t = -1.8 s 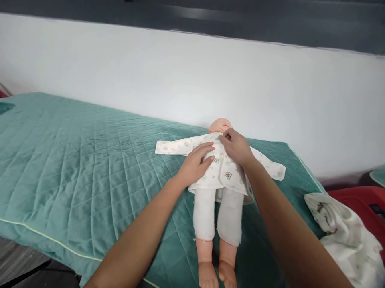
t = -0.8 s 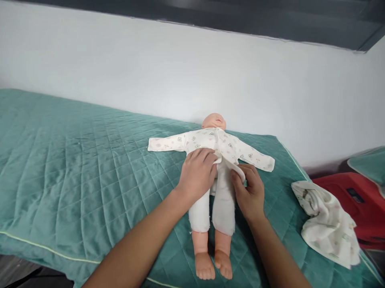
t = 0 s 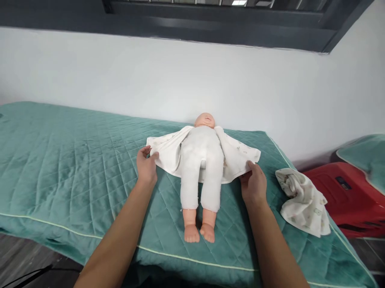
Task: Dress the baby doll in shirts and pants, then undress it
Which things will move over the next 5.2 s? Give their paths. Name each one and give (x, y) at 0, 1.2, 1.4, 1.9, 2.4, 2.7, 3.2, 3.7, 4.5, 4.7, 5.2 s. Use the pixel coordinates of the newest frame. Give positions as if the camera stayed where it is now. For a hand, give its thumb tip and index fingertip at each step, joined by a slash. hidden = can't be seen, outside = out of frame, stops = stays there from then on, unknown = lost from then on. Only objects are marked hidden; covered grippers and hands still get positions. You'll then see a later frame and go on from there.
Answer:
white patterned baby pants: (304, 202) (293, 202) (259, 194) (262, 195) (257, 192) (266, 201) (274, 202) (274, 202) (265, 208) (242, 225) hidden
left hand: (159, 152)/(151, 147) (195, 233)/(202, 224) (202, 237)/(215, 230) (200, 215)/(212, 215) (203, 219)/(209, 213) (180, 174)/(185, 173) (183, 173)/(183, 173) (182, 172)/(182, 175) (188, 185)/(196, 183) (208, 200)/(214, 176) unknown
right hand: (247, 161)/(248, 162) (288, 194)/(288, 181) (277, 200)/(259, 185) (265, 183)/(266, 181) (262, 184)/(267, 184) (248, 186)/(244, 181) (219, 181)/(215, 181) (222, 180)/(216, 179) (237, 197)/(235, 186) (239, 201)/(236, 180) unknown

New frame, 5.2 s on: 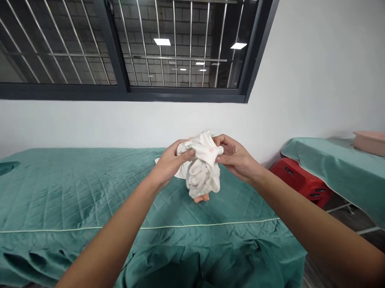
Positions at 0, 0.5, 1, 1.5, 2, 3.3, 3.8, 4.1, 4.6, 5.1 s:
white patterned baby pants: (202, 164) (193, 162) (185, 170) (191, 188) (191, 193) (198, 210) (201, 197) (200, 183) (195, 180) (190, 178)
left hand: (195, 149)/(193, 144) (191, 131)/(189, 126) (195, 138)/(187, 141) (191, 150)/(195, 154) (198, 171)/(200, 169) (207, 190)/(208, 191) (206, 179)/(209, 176) (204, 165)/(204, 164) (197, 164)/(196, 162) (193, 161)/(192, 162)
right hand: (214, 158)/(218, 146) (197, 132)/(198, 122) (205, 126)/(207, 135) (192, 175)/(191, 176) (196, 175)/(194, 179) (208, 192)/(207, 189) (214, 181)/(215, 180) (210, 172)/(211, 170) (208, 168)/(209, 168) (191, 165)/(193, 167)

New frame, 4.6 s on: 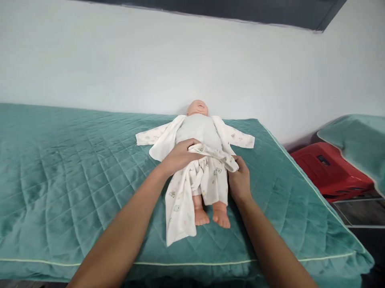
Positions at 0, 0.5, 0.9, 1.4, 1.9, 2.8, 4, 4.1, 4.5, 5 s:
white patterned baby pants: (199, 178) (189, 180) (192, 179) (196, 178) (196, 180) (200, 178) (211, 207) (215, 210) (210, 216) (205, 214)
baby doll: (199, 138) (199, 138) (199, 138) (199, 138) (199, 138) (199, 138) (201, 148) stops
left hand: (207, 154)/(204, 149) (199, 150)/(196, 150) (200, 157)/(202, 153) (199, 158)/(200, 158) (199, 151)/(203, 149) (200, 151)/(202, 152) (205, 203)/(208, 194) (205, 213)/(209, 199) (194, 233)/(192, 216) (187, 224)/(186, 229)
right hand: (222, 160)/(223, 158) (194, 158)/(197, 158) (203, 152)/(207, 152) (207, 149)/(212, 150) (196, 161)/(195, 155) (198, 158)/(196, 153) (198, 177)/(195, 177) (202, 178)/(196, 179) (201, 182)/(196, 185) (200, 183)/(206, 183)

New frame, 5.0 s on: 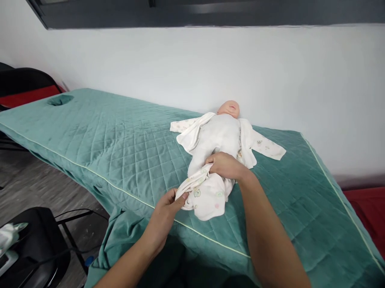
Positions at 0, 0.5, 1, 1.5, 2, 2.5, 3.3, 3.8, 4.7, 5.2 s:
white patterned baby pants: (206, 193) (206, 186) (200, 173) (208, 170) (209, 169) (210, 165) (213, 159) (213, 162) stops
baby doll: (218, 142) (217, 141) (216, 140) (218, 139) (216, 127) stops
left hand: (189, 190)/(188, 198) (188, 174)/(186, 180) (190, 151)/(193, 152) (197, 147)/(198, 148) (212, 152)/(210, 155) (216, 148)/(209, 149) (206, 126)/(200, 130) (205, 134)/(201, 135) (201, 139)/(202, 136) (200, 141)/(198, 140)
right hand: (210, 170)/(215, 171) (209, 167)/(211, 171) (209, 162)/(211, 163) (213, 156)/(216, 155) (214, 148)/(217, 154) (219, 140)/(222, 146) (245, 138)/(248, 136) (238, 140)/(243, 140) (237, 150)/(236, 149) (236, 148)/(239, 154)

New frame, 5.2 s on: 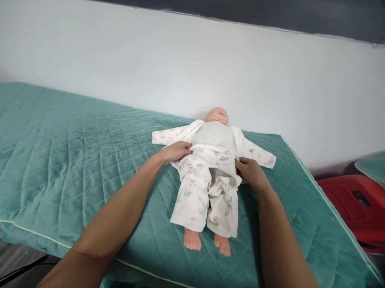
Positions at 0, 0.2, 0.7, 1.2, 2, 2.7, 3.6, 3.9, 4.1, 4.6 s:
left hand: (191, 156)/(189, 155) (190, 155)/(188, 156) (192, 157)/(192, 156) (199, 160)/(201, 152) (195, 164)/(201, 152) (192, 158)/(199, 152) (205, 151)/(207, 149) (206, 149)/(206, 148) (208, 149)/(207, 147) (208, 144)/(210, 145)
right hand: (232, 162)/(235, 168) (232, 162)/(235, 170) (231, 166)/(231, 164) (226, 166)/(222, 163) (228, 168)/(222, 164) (227, 165)/(222, 161) (228, 166)/(221, 161) (225, 162)/(220, 155) (226, 161)/(221, 153) (228, 161)/(224, 148)

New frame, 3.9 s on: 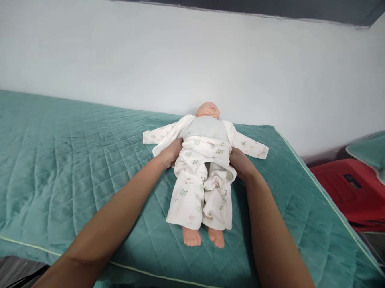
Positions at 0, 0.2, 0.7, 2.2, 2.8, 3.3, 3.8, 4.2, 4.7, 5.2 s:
white patterned baby pants: (203, 178) (204, 178) (206, 176) (206, 179) (207, 181) (206, 180) (205, 181) (206, 182) (206, 184) (205, 186)
right hand: (218, 156)/(213, 149) (218, 154)/(213, 148) (220, 154)/(215, 142) (223, 153)/(219, 146) (223, 154)/(219, 147) (225, 154)/(219, 146) (230, 144)/(231, 142) (228, 143)/(229, 144) (224, 149)/(226, 145) (217, 154)/(225, 152)

